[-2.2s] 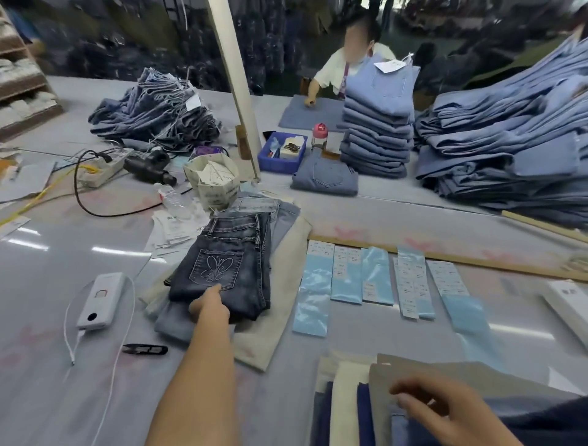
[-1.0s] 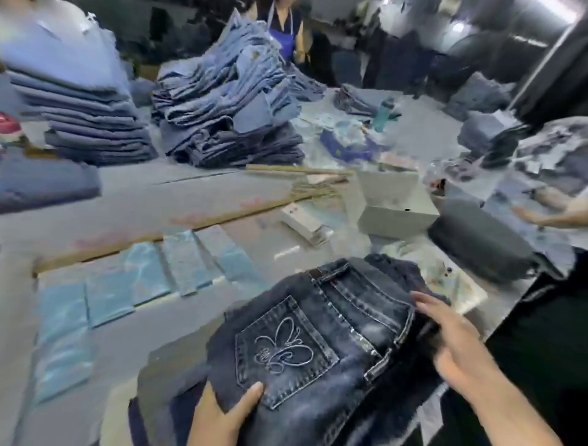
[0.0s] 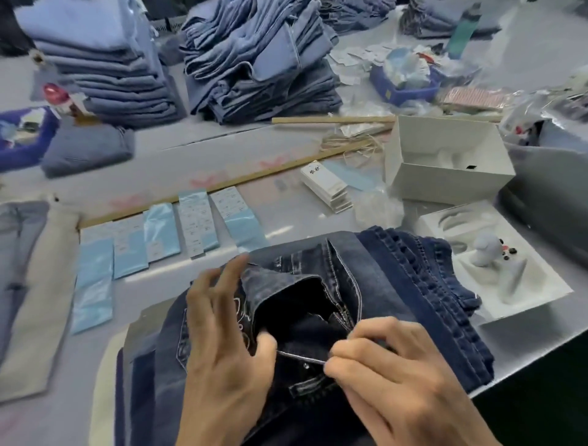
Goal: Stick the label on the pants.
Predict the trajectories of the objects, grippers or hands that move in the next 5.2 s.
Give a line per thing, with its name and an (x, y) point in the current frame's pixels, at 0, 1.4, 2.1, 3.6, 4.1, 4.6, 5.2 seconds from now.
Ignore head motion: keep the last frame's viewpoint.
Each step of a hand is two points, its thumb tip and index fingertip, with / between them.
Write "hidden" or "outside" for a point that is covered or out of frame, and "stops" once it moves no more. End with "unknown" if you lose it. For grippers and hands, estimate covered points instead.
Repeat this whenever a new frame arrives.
dark jeans with butterfly pocket: (271, 359) (283, 353) (266, 363) (270, 359) (300, 319) (271, 291) (271, 291)
left hand: (264, 335)/(252, 254) (326, 308)/(300, 314) (243, 311)/(257, 298) (224, 299)/(226, 259) (275, 322)/(275, 289) (241, 283)/(240, 269) (150, 276)/(144, 262)
right hand: (336, 356)/(328, 370) (339, 310)/(318, 303) (337, 313)/(322, 294) (309, 286)/(310, 284) unknown

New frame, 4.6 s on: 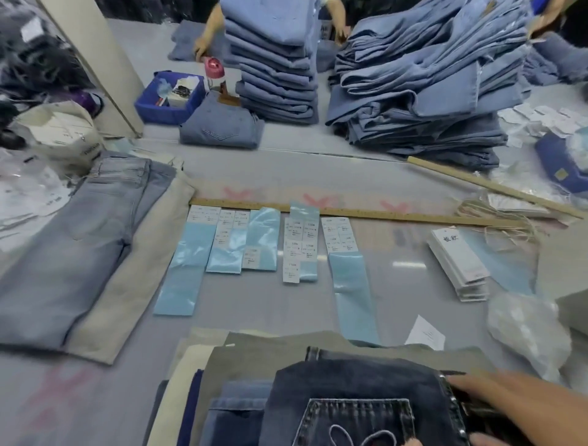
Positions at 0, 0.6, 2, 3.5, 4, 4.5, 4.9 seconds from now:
small size sticker label: (222, 238) (222, 238) (220, 244) (442, 226) outside outside outside
left hand: (403, 418)/(402, 392) (238, 283)/(238, 266) (226, 275)/(230, 269) (341, 246)/(348, 266) outside outside outside/(579, 391)
right hand: (482, 428)/(449, 394) (284, 256)/(279, 251) (228, 255)/(227, 248) (463, 236)/(456, 232) outside outside outside

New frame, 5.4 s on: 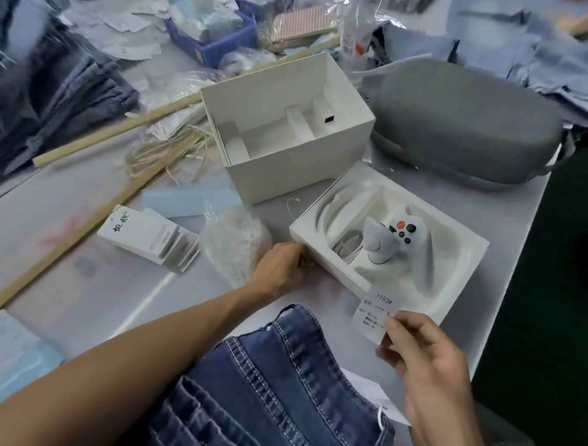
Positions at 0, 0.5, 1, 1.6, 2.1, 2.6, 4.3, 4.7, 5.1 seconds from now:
small size sticker label: (377, 313) (411, 305) (347, 291) (352, 284) hidden outside (244, 444) outside outside
white brand hang tag: (138, 231) (138, 231) (138, 227) (100, 201) (98, 325) outside (234, 414) outside outside
white tag string loop: hidden (294, 265) (294, 265) (294, 265) (294, 265) hidden (290, 260) (265, 272) hidden
left hand: (295, 267)/(310, 264) (275, 230)/(277, 233) (169, 249)/(153, 236) (62, 195)/(65, 196) unknown
right hand: (390, 326)/(385, 318) (426, 317)/(425, 315) (360, 299)/(355, 309) (364, 291)/(365, 294) unknown

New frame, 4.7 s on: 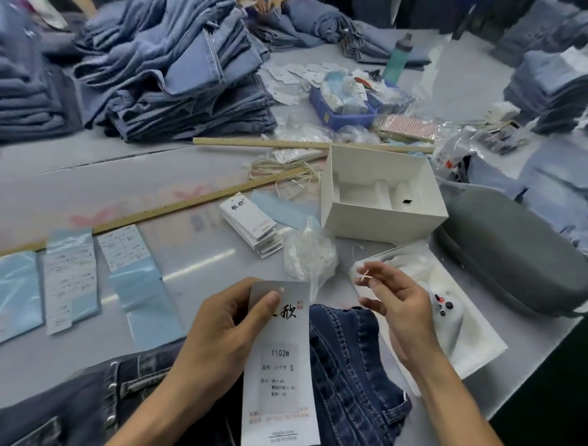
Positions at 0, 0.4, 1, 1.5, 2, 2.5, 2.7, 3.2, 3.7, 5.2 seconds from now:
small size sticker label: (278, 377) (289, 424) outside outside hidden hidden hidden hidden hidden (329, 390)
white brand hang tag: (279, 364) (289, 408) outside outside outside outside outside outside (324, 409) (314, 389)
white tag string loop: (366, 275) (311, 340) (192, 422) (218, 444) (133, 432) outside (0, 356) outside (135, 415) (123, 393)
left hand: (280, 294)/(285, 304) (268, 324)/(274, 328) (175, 411)/(207, 384) outside/(212, 401) (169, 401)/(185, 367) (162, 394)/(163, 398) (36, 335)/(51, 317) (84, 422)/(90, 409) (164, 379)/(155, 379) (151, 381)/(161, 370)
right hand: (368, 281)/(363, 269) (331, 315)/(333, 309) (238, 378)/(243, 371) (243, 381)/(252, 373) (209, 366)/(218, 367) (206, 380)/(197, 376) (262, 381)/(251, 313) (149, 424)/(140, 389) (164, 395)/(169, 398) (184, 378)/(172, 402)

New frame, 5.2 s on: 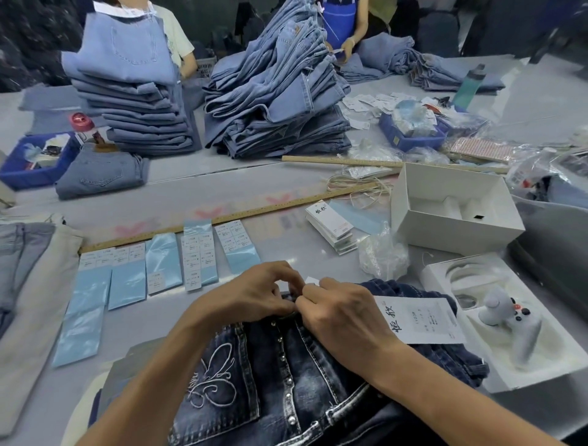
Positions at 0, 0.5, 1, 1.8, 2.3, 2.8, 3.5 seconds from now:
white brand hang tag: (415, 320) (361, 300) (329, 299) (329, 300) (328, 301) (319, 297) (336, 296)
white tag string loop: (296, 297) (303, 289) (288, 281) (310, 275) (314, 273) stops
left hand: (296, 305)/(303, 298) (268, 275)/(264, 269) (255, 254)/(249, 249) (301, 269)/(307, 264) (315, 275)/(302, 254) (317, 275)/(302, 259) (317, 268)/(310, 269)
right hand: (318, 305)/(315, 316) (354, 288)/(349, 278) (325, 297)/(320, 286) (322, 282)/(322, 276) (321, 276)/(316, 270) (323, 276)/(317, 272) (327, 270)/(325, 251)

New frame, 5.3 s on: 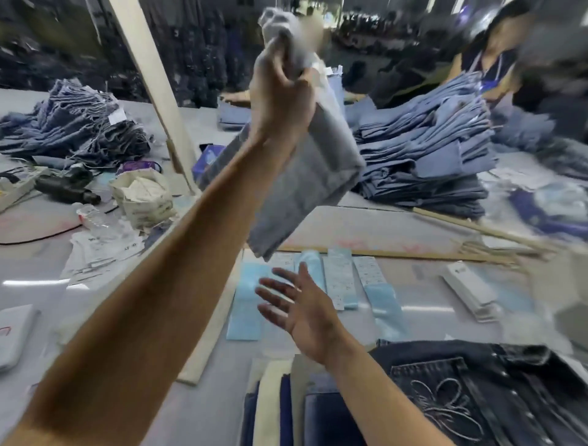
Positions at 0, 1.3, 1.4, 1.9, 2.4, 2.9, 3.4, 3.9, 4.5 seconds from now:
light blue faded jeans: (294, 156) outside outside outside outside outside outside outside outside
left hand: (298, 78)/(306, 68) (429, 370)/(420, 325) (493, 363)/(484, 322) outside outside outside outside outside outside
right hand: (298, 264)/(269, 276) outside outside outside outside outside outside outside outside

